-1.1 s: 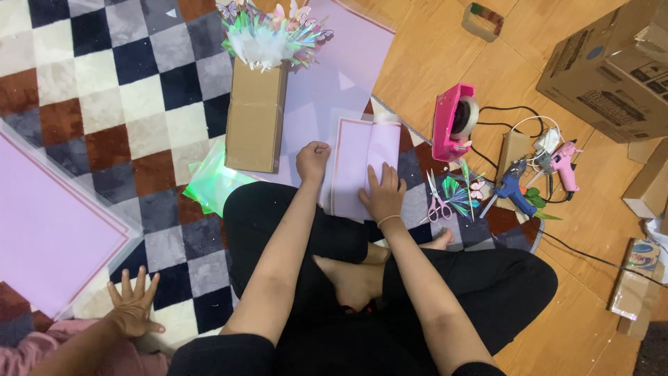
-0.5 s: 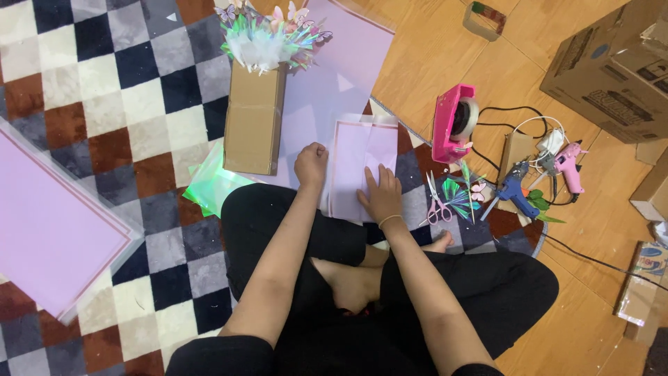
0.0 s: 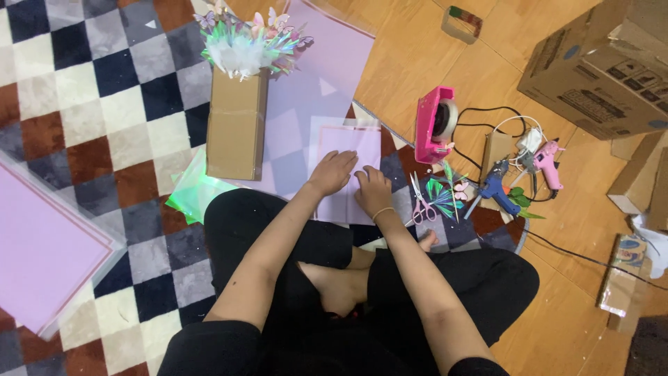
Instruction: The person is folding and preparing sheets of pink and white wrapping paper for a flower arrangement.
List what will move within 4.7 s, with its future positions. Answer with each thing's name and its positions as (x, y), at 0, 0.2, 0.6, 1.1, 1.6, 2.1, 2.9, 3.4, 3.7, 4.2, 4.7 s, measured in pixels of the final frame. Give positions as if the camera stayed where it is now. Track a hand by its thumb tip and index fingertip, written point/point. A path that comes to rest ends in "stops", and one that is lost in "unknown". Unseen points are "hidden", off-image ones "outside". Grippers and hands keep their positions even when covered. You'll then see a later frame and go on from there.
pink-handled scissors: (421, 203) (421, 203) (421, 203) (421, 203) (421, 203) (421, 203) (421, 203) (420, 197) (417, 197) (406, 210) (409, 225)
left hand: (349, 175)/(357, 159) (351, 182)/(355, 157) (352, 193)/(354, 153) (352, 194)/(355, 150) (350, 194)/(354, 149) (350, 196)/(356, 146) (349, 191)/(353, 143) (352, 194)/(355, 147) (354, 194)/(360, 150) (364, 188)/(366, 161) (358, 227)/(374, 182)
right hand: (361, 190)/(356, 174) (363, 207)/(360, 189) (372, 197)/(369, 180) (376, 146)/(376, 127) (368, 203)/(368, 186) (365, 220)/(366, 213) (363, 229)/(370, 223) (420, 212)/(424, 210) (419, 216)/(425, 211) (398, 221)/(415, 218) (399, 233)/(411, 228)

